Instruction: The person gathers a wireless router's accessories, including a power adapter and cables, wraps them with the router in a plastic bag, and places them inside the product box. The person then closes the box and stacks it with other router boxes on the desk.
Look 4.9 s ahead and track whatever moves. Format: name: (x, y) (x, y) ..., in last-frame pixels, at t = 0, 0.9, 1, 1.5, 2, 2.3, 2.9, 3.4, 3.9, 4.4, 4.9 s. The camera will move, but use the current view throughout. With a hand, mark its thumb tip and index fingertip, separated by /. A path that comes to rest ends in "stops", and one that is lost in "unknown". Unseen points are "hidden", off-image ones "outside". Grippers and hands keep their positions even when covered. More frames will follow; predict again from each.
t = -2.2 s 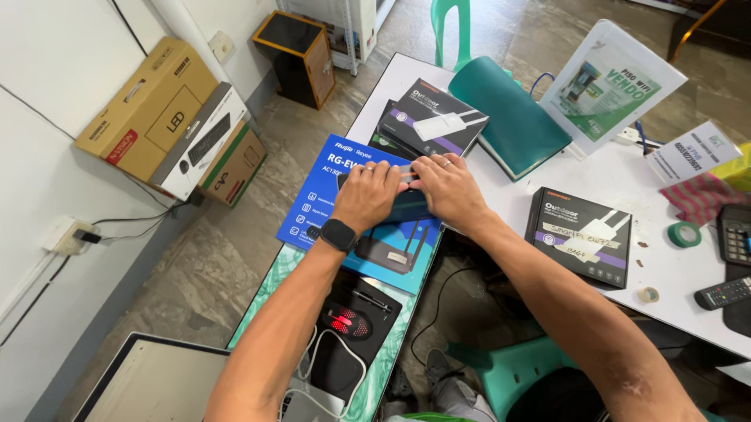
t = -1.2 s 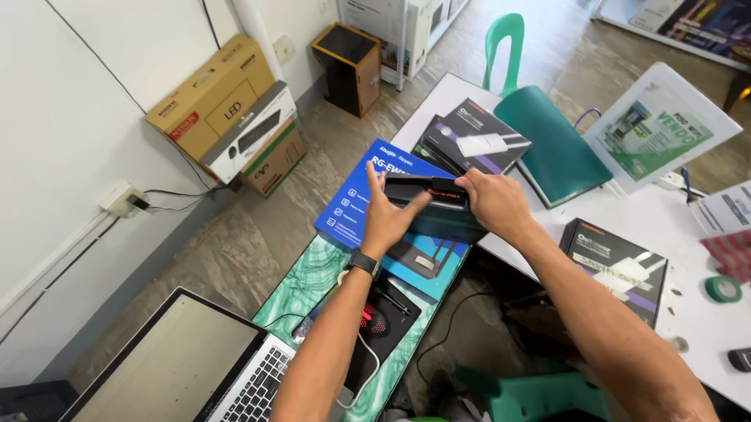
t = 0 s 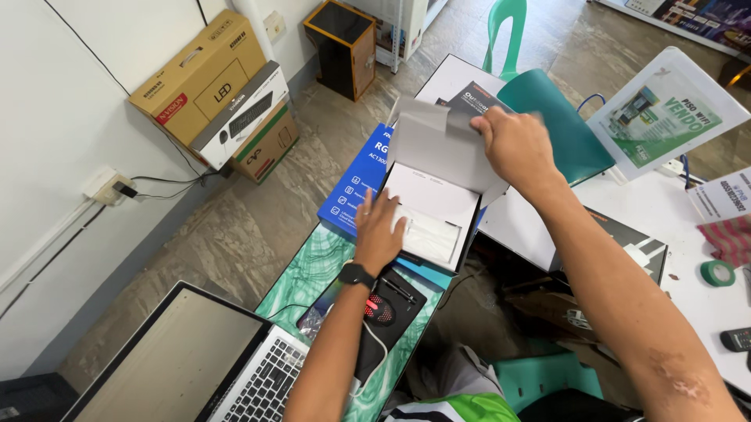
black router box with white interior: (434, 199) (435, 185) (433, 184) (438, 175) stops
white router in plastic bag: (428, 237) (428, 237) (428, 237) (399, 230) (408, 228) (422, 209) (440, 217) (437, 220) (438, 230) (442, 231) (440, 216)
left hand: (403, 220)/(397, 198) (400, 218)/(397, 195) (397, 218)/(396, 197) (354, 225)/(356, 219) (372, 230)/(361, 212) (389, 210)/(364, 189) (404, 222)/(407, 209) (393, 206)/(394, 203) (404, 243)/(405, 231) (405, 247)/(397, 239) (395, 218)/(379, 225)
right hand: (475, 119)/(491, 128) (449, 157)/(451, 138) (449, 157)/(450, 139) (402, 232)/(410, 227) (425, 203)/(421, 203) (434, 193)/(421, 192) (439, 223)/(417, 210) (429, 227)/(408, 210) (432, 233)/(410, 219) (431, 233)/(409, 223) (434, 213)/(408, 204)

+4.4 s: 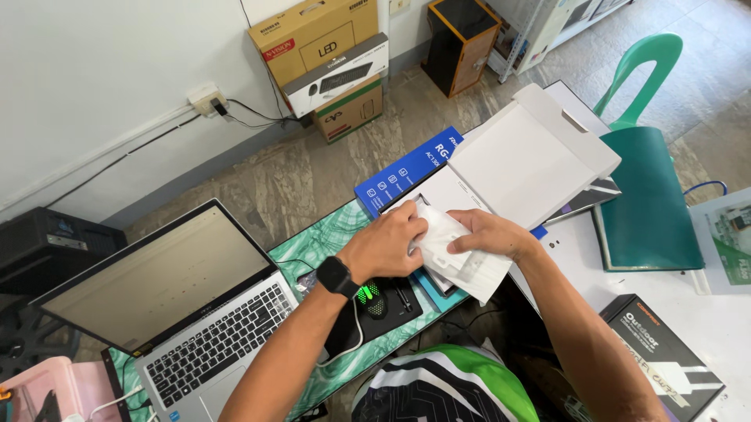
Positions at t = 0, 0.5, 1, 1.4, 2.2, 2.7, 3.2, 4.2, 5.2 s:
white router in plastic bag: (459, 252) (463, 236) (470, 236) (461, 238) (467, 238) (470, 244) (474, 239) (479, 240) (436, 214)
left hand: (418, 251)/(413, 240) (420, 220)/(401, 220) (431, 226)/(441, 213) (426, 212)/(422, 210) (433, 236)/(436, 221) (429, 229)/(433, 232) (432, 202)/(435, 200) (436, 227)/(440, 229) (432, 237)/(419, 196)
right hand: (452, 250)/(436, 231) (463, 231)/(443, 213) (466, 232)/(447, 210) (442, 219)/(439, 212) (445, 215)/(447, 207) (446, 226)/(452, 214) (452, 214)/(465, 212) (458, 212)/(459, 219) (427, 238)/(440, 206)

